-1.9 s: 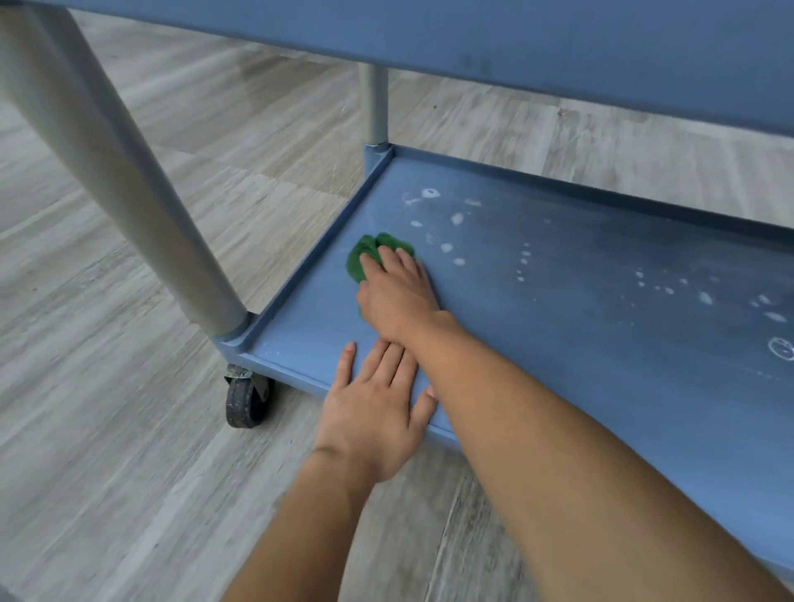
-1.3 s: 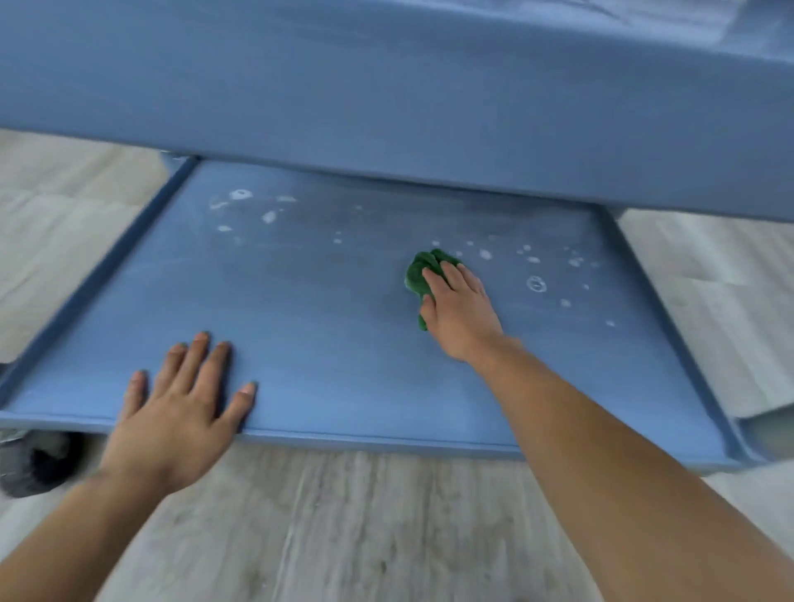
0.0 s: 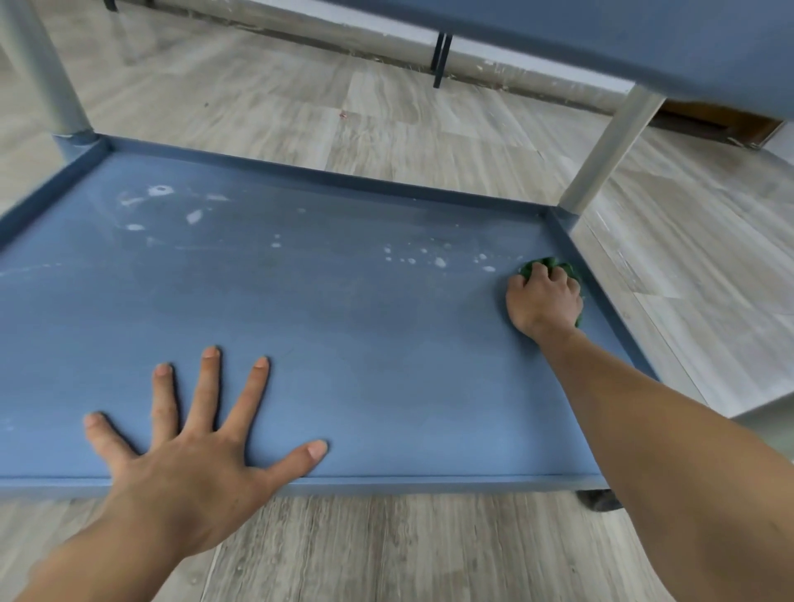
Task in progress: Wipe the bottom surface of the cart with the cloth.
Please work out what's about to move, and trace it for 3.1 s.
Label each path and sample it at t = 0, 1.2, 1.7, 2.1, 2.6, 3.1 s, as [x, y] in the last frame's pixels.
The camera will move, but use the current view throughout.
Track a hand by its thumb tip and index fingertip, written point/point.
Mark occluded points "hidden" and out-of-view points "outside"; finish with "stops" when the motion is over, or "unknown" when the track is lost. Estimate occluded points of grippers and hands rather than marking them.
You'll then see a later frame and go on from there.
green cloth: [550, 273] [49, 226] [56, 195] [218, 178] [471, 227] [551, 258]
right hand: [522, 279]/[536, 278] outside/[25, 237] [29, 223]/[54, 197] [213, 187]/[227, 181] [465, 234]/[477, 219] [545, 260]/[561, 245]

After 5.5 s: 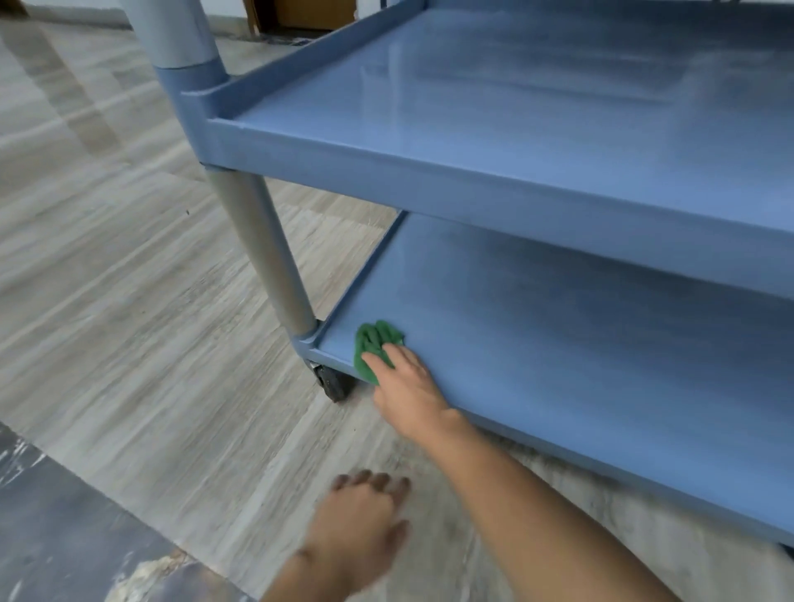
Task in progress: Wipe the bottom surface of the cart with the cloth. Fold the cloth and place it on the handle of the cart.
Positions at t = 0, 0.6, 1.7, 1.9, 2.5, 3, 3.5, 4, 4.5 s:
green cloth: [377, 346] outside hidden hidden hidden hidden hidden hidden hidden
left hand: [396, 468]/[399, 429] [623, 507]/[624, 442] unknown
right hand: [384, 390]/[372, 359] outside unknown

